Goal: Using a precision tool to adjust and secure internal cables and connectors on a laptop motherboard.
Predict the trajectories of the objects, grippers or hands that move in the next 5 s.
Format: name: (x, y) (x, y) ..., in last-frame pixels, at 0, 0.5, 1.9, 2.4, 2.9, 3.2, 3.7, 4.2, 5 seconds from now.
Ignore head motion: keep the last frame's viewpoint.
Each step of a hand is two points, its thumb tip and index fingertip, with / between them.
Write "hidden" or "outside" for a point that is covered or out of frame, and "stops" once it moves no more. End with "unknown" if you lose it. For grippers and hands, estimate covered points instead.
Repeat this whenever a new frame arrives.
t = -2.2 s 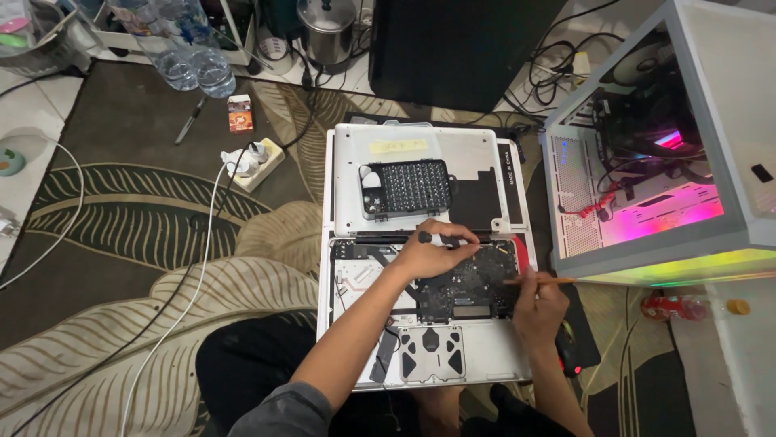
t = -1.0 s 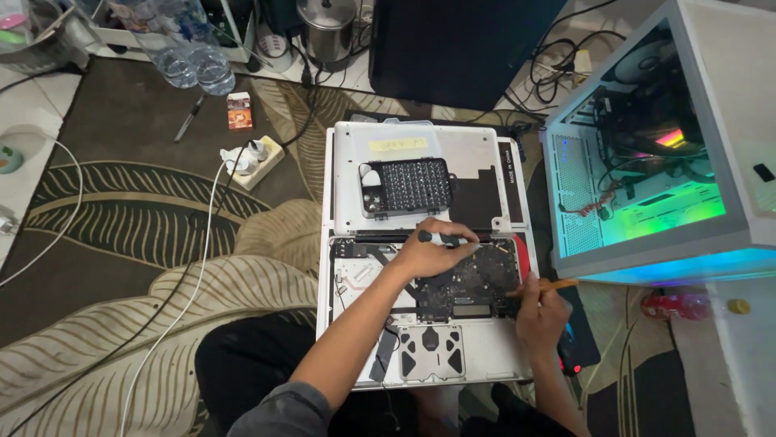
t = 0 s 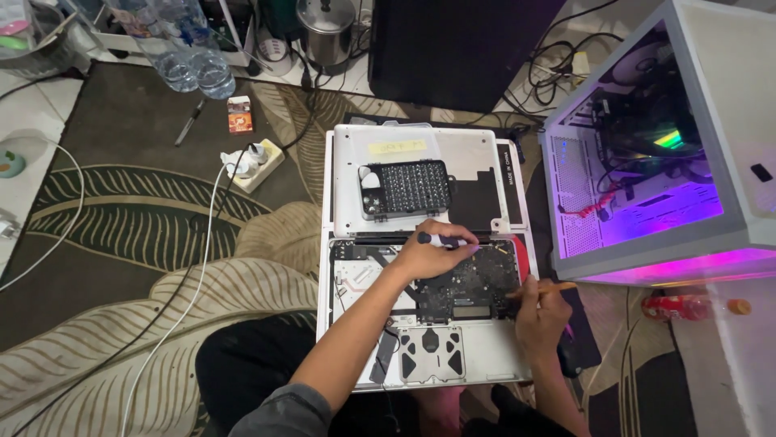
orange-handled brush: (543, 289) (543, 288) (544, 290) (544, 288) (541, 289) (540, 290) (538, 302) (549, 303) (543, 311)
right hand: (531, 277)/(518, 296) (534, 276)/(520, 298) (535, 277)/(520, 297) (536, 277)/(522, 297) (530, 278)/(518, 304) (528, 277)/(516, 307) (523, 294)/(512, 313) (544, 293)/(532, 300) (530, 301)/(521, 312)

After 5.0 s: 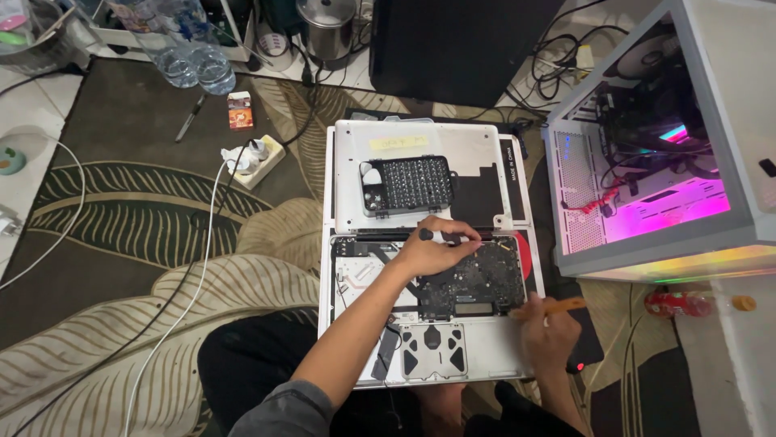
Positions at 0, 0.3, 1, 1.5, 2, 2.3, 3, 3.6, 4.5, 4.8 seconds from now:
orange-handled brush: (547, 308) (558, 304) (549, 303) (554, 305) (551, 303) (549, 301) (552, 292) (545, 271) (532, 244) (528, 239)
right hand: (534, 298)/(524, 310) (549, 293)/(544, 296) (537, 291)/(523, 292) (541, 292)/(526, 289) (542, 290)/(524, 297) (540, 290)/(527, 287) (543, 282)/(521, 288) (536, 257)/(518, 273) (525, 230)/(512, 237) (523, 227)/(508, 237)

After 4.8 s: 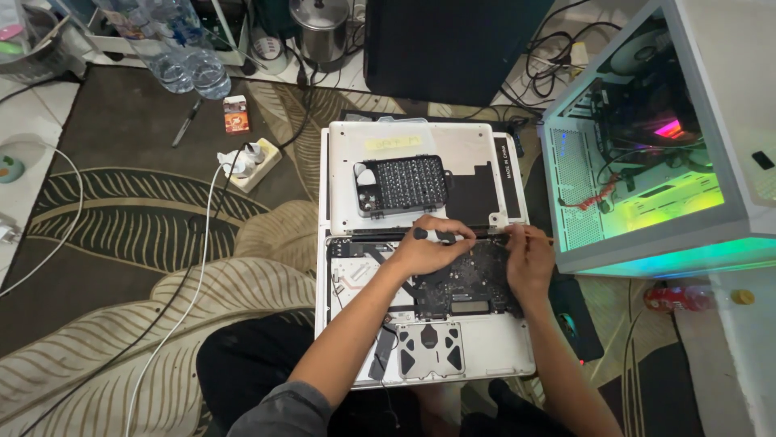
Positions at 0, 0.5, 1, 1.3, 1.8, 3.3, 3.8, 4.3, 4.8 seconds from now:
orange-handled brush: (525, 237) (525, 233) (529, 244) (533, 256) (529, 259) (524, 248) (524, 249) (514, 252) (512, 253)
right hand: (520, 225)/(506, 236) (515, 226)/(507, 239) (516, 233)/(508, 245) (520, 245)/(512, 264) (515, 250)/(506, 270) (510, 239)/(501, 250) (512, 239)/(503, 252) (499, 244)/(494, 256) (497, 246)/(493, 254)

